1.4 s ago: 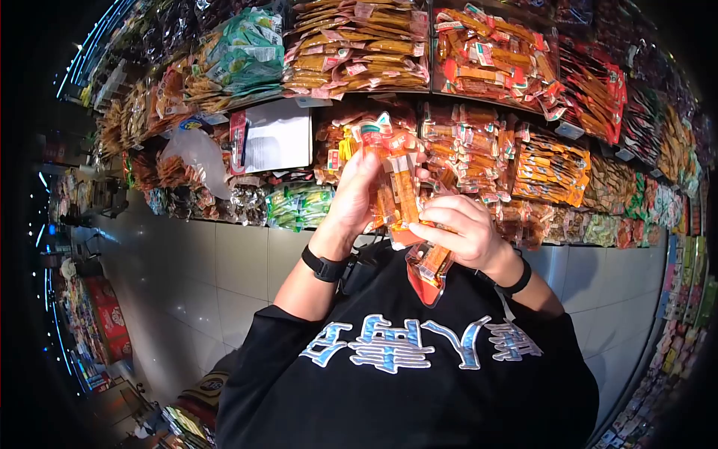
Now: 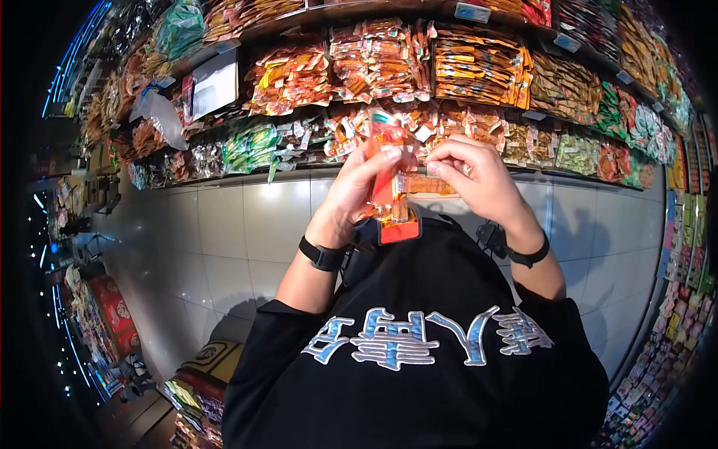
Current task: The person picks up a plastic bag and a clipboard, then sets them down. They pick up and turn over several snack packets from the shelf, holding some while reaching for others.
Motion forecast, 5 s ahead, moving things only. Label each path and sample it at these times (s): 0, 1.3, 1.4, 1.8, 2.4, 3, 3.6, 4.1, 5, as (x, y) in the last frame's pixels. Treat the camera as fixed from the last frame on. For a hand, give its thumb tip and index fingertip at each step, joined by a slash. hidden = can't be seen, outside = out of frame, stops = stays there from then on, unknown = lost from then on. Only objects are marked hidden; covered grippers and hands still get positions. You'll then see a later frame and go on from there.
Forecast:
bunch of red snack packets: (392, 185) (342, 173) (334, 169) (287, 119) (330, 38) outside outside outside outside
left hand: (395, 150)/(407, 139) (321, 173)/(334, 139) (309, 154)/(324, 129) (264, 104)/(284, 93) (301, 61)/(316, 55) (365, 81)/(365, 74) (392, 91)/(393, 86) (355, 87)/(360, 84) (287, 94)/(295, 92)
right hand: (435, 168)/(436, 162) (354, 158)/(344, 125) (342, 157)/(337, 124) (286, 111)/(287, 94) (320, 42)/(325, 31) outside outside outside outside

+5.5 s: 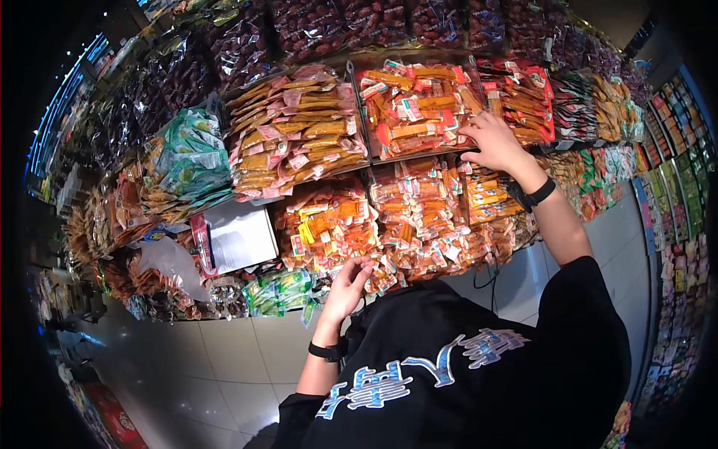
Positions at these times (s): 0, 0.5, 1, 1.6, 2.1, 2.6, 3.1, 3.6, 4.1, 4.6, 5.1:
red-ended snack packet: hidden hidden hidden (401, 63) (399, 107) (359, 204) (364, 206) (436, 232) (464, 249) (480, 259) (479, 265)
bunch of white-labelled snack packets: hidden hidden hidden (398, 79) (408, 165) (392, 246) (405, 236) (460, 219) (503, 258) (522, 251) (519, 261)
left hand: (370, 268)/(370, 260) (376, 263)/(376, 255) (368, 267)/(369, 259) (365, 269)/(366, 262) (365, 260)/(369, 252) (373, 234)/(371, 213) (383, 234)/(375, 213) (433, 241)/(425, 236) (475, 243)/(471, 227) (489, 253)/(486, 238) (500, 257)/(487, 248)
right hand: (466, 153)/(465, 128) (382, 113)/(394, 77) (370, 112)/(385, 72) (392, 87)/(407, 67) (417, 139)/(398, 116) (386, 243)/(375, 206) (398, 239)/(394, 218) (470, 227)/(461, 206) (505, 260)/(484, 240) (524, 256)/(513, 243) (510, 259)/(499, 249)

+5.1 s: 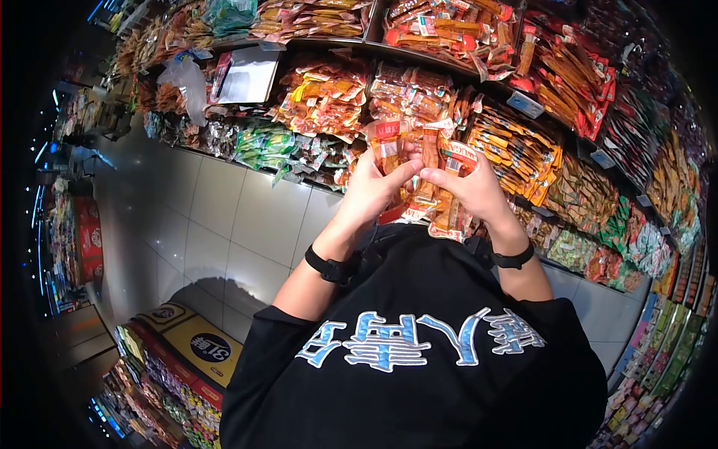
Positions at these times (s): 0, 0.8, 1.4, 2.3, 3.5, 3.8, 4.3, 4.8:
red-ended snack packet: (388, 157) (371, 152) (378, 141) (388, 146) (340, 136) (330, 138) (329, 148) (335, 150)
bunch of white-labelled snack packets: (440, 185) (426, 170) (459, 165) (456, 159) (381, 191) (380, 195) (385, 194) (394, 185)
left hand: (416, 162)/(412, 148) (401, 156)/(396, 142) (399, 148)/(411, 144) (416, 171)/(423, 157) (372, 146)/(379, 131) (367, 152)/(373, 136) (357, 143)/(362, 136) (361, 139)/(369, 140)
right hand: (427, 172)/(422, 154) (424, 178)/(431, 156) (445, 136)/(450, 124) (440, 112)/(435, 113) (398, 250)/(393, 245) (402, 251)/(393, 241) (421, 204)/(423, 195) (401, 188)/(409, 170)

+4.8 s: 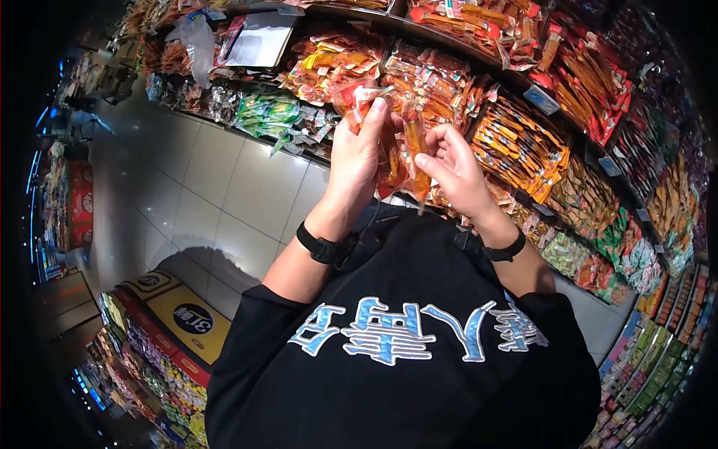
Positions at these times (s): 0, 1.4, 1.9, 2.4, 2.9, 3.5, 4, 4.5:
red-ended snack packet: (352, 110) (335, 108) (361, 86) (347, 72) (330, 35) hidden hidden hidden
bunch of white-labelled snack packets: (413, 152) (413, 107) (374, 95) (357, 67) (334, 35) (346, 50) stops
left hand: (382, 102)/(388, 105) (341, 95)/(350, 97) (357, 75)/(366, 74) (324, 69)/(337, 62) (303, 74)/(315, 75) (294, 67)/(307, 72) stops
right hand: (416, 159)/(425, 142) (409, 97)/(404, 88) (360, 106)/(378, 72) (343, 72)/(359, 51) (334, 43)/(340, 23) (366, 18)/(366, 5) (450, 29)/outside (456, 19)/outside

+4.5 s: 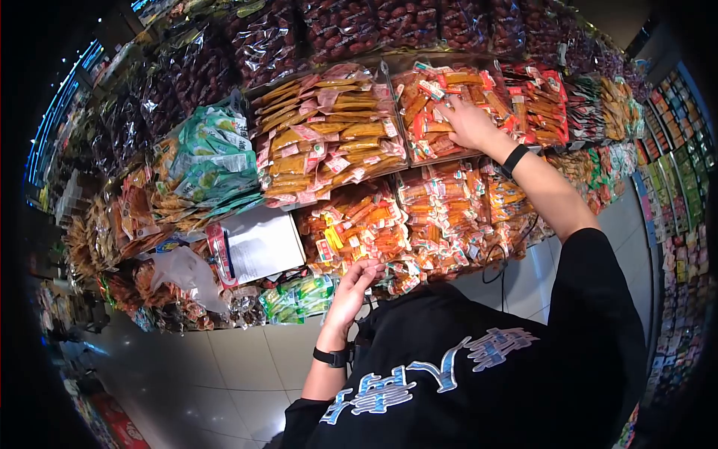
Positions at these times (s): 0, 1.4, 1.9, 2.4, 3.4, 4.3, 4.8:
bunch of orange-red snack packets: hidden (481, 223) (540, 277) (553, 253) (537, 262) (474, 230) (459, 219)
white-labelled WUGANG snack packet: hidden (471, 176) (517, 267) (554, 280) (503, 303) (422, 291) (410, 287)
left hand: (372, 268)/(378, 263) (414, 261)/(413, 246) (500, 241)/(498, 236) (543, 250)/(540, 253) (503, 267)/(499, 267) (443, 263)/(441, 251) (423, 251)/(426, 251)
right hand: (454, 135)/(441, 105) (485, 201)/(448, 206) (537, 275)/(514, 293) (552, 252)/(533, 244) (540, 264)/(524, 255) (478, 224)/(465, 212) (443, 245)/(444, 217)

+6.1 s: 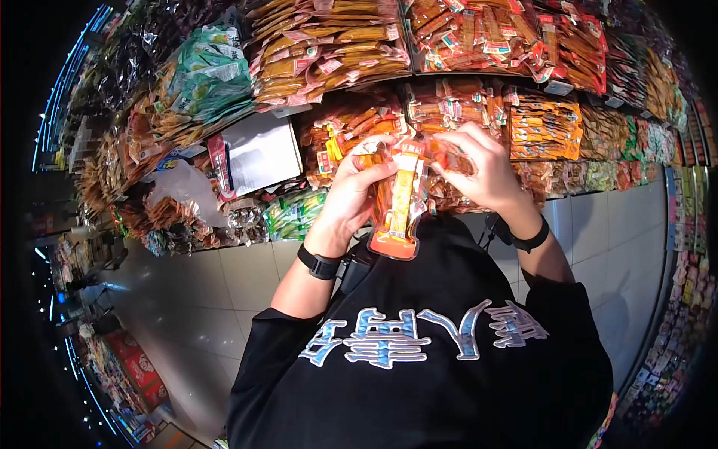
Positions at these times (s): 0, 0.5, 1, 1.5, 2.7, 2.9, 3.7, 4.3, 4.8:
bunch of orange-red snack packets: (406, 193) (435, 178) (449, 172) (451, 175) (456, 214) (486, 240) (562, 350) (547, 371) (538, 375)
white-labelled WUGANG snack packet: (376, 185) (385, 185) (379, 174) (387, 170) (403, 210) (434, 238) (538, 349) (520, 375) (512, 383)
left hand: (395, 164)/(394, 138) (397, 156)/(395, 135) (396, 164)/(399, 136) (403, 160)/(402, 138) (403, 191)/(406, 223) (439, 206)/(440, 236) (549, 330)/(543, 337) (524, 365)/(529, 359) (516, 373)/(520, 370)
right hand: (444, 167)/(441, 137) (434, 162)/(432, 155) (448, 164)/(447, 159) (449, 164)/(447, 158) (454, 209)/(450, 196) (486, 232)/(481, 211) (563, 346)/(563, 345) (548, 368)/(545, 366) (539, 372)/(537, 370)

